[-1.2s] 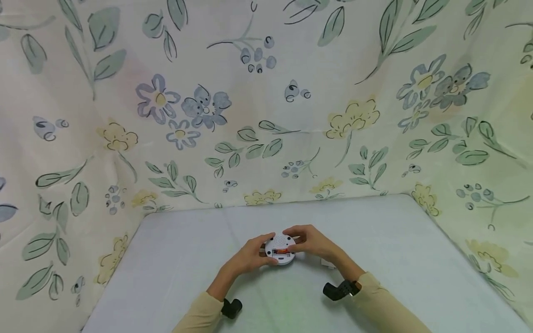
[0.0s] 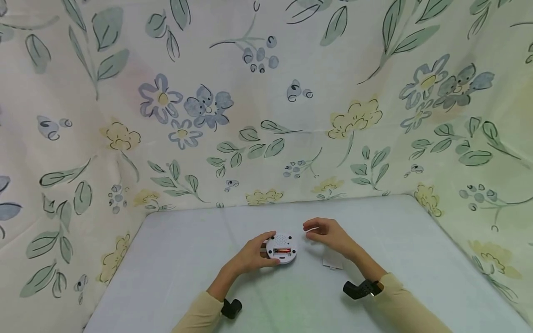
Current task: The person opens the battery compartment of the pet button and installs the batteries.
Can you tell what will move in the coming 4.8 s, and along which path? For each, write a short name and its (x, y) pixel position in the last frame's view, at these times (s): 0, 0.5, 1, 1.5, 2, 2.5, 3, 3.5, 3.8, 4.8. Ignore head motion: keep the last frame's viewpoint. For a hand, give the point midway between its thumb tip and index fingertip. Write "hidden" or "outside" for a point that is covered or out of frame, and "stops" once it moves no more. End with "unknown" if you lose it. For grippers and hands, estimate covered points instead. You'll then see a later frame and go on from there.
red and black battery: hidden (313, 234) (313, 234) (313, 234) (313, 235) (315, 233) (314, 232) (307, 234) (301, 235) (291, 237)
right hand: (305, 233) (319, 234) (324, 235) (317, 234) (315, 237) (318, 238) (316, 237) (309, 238) (303, 239) (292, 235)

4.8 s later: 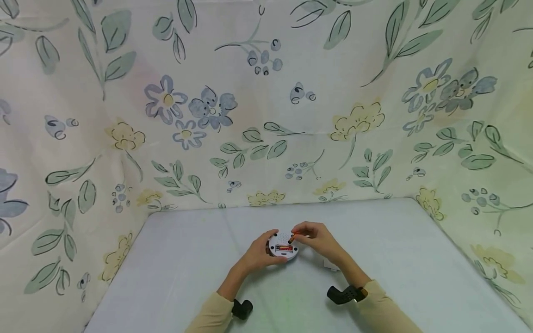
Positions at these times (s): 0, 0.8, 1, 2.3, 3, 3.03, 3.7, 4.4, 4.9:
red and black battery: (292, 238) (293, 237) (292, 237) (278, 245) (283, 247) stops
right hand: (293, 236) (293, 236) (291, 236) (277, 247) (289, 245) (288, 246) (279, 258) (283, 260) (289, 248)

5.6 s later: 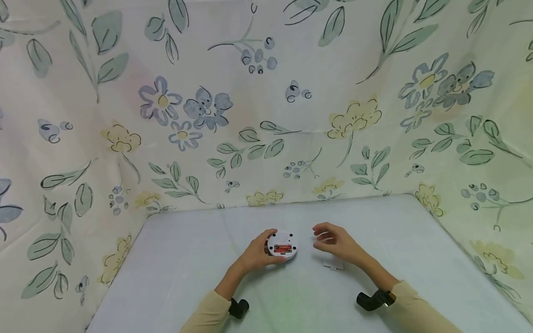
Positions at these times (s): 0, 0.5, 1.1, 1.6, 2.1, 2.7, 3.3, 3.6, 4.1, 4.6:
white battery cover: (333, 263) (333, 263) (333, 263) (335, 261) (332, 254) (322, 248) (306, 244) (299, 244) (291, 246) (286, 247)
right hand: (314, 239) (322, 243) (329, 260) (334, 267) (331, 259) (321, 252) (306, 246) (299, 247) (291, 250) (285, 251)

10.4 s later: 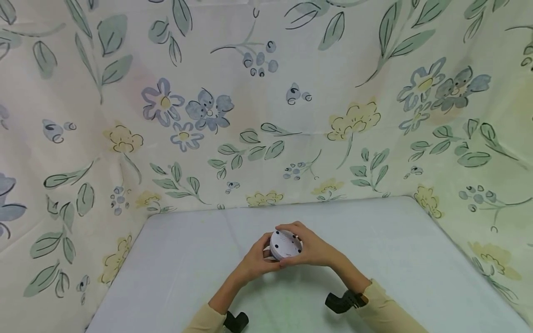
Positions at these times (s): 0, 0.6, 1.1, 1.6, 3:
right hand: (278, 247) (279, 246) (281, 245) (284, 244) (291, 252)

